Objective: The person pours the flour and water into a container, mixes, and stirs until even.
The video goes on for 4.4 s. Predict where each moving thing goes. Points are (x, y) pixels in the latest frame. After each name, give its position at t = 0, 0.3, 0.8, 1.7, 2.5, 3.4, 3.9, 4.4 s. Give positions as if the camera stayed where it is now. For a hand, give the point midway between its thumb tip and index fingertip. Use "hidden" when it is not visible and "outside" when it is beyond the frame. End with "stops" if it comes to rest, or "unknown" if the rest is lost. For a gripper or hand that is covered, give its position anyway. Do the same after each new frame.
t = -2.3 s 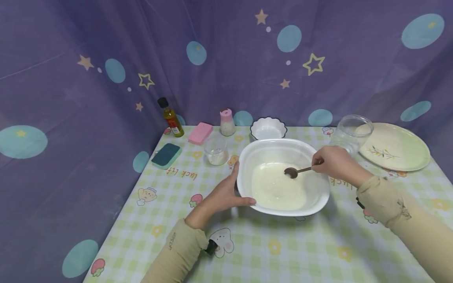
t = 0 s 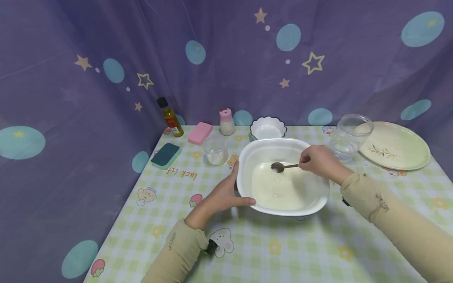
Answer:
brown wooden spoon: (289, 166) (297, 167) (307, 174) (284, 189) (293, 172) (293, 186) (277, 182) (279, 169)
right hand: (296, 167) (305, 167) (313, 171) (295, 186) (303, 172) (303, 184) (287, 180) (287, 168)

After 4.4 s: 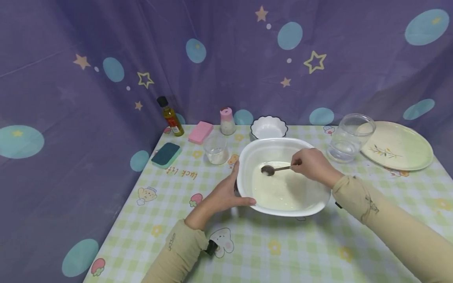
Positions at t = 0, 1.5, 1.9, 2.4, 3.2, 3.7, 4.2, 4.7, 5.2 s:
brown wooden spoon: (280, 169) (278, 177) (288, 168) (290, 179) (282, 172) (300, 168) (305, 182) (286, 191) (274, 177)
right hand: (288, 168) (288, 176) (295, 168) (297, 179) (290, 172) (307, 168) (312, 179) (296, 186) (283, 176)

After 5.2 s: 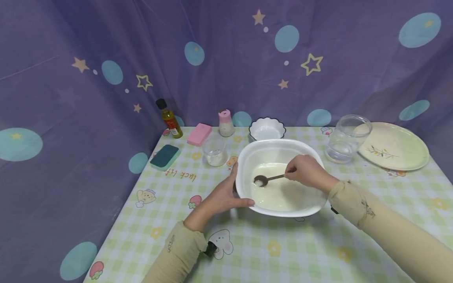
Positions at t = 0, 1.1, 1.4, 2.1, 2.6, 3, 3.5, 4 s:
brown wooden spoon: (273, 178) (303, 178) (301, 192) (275, 190) (273, 176) (280, 167) (293, 166) (303, 174)
right hand: (282, 177) (310, 177) (310, 186) (284, 187) (281, 174) (286, 166) (297, 164) (309, 171)

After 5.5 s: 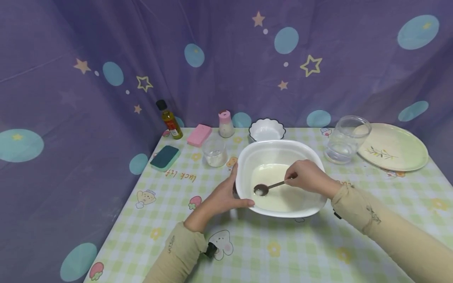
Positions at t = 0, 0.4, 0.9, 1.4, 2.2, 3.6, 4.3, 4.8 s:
brown wooden spoon: (273, 186) (271, 178) (282, 167) (297, 168) (298, 186) (287, 164) (286, 185) (277, 170)
right hand: (281, 183) (279, 177) (288, 168) (302, 168) (306, 182) (291, 163) (292, 178) (282, 168)

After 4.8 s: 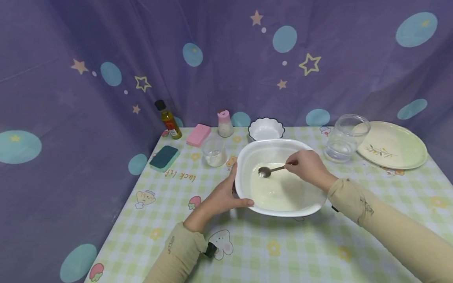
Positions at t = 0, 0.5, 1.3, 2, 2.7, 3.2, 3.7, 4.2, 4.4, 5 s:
brown wooden spoon: (276, 169) (303, 173) (272, 178) (301, 168) (277, 191) (277, 165) (303, 171) (301, 191) (289, 193) (275, 171)
right hand: (282, 167) (308, 168) (281, 174) (305, 165) (284, 184) (282, 164) (308, 168) (308, 183) (297, 185) (281, 170)

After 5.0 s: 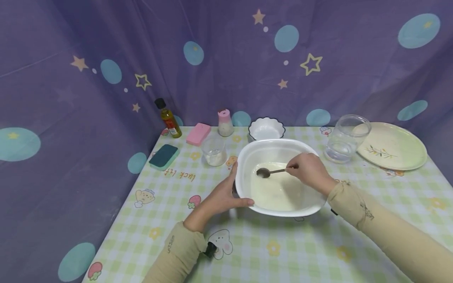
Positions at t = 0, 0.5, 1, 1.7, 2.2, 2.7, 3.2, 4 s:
brown wooden spoon: (275, 171) (286, 162) (288, 163) (294, 164) (305, 162) (315, 170) (335, 163) (356, 190)
right hand: (282, 171) (291, 162) (294, 162) (300, 161) (318, 162) (332, 177) (347, 176) (362, 206)

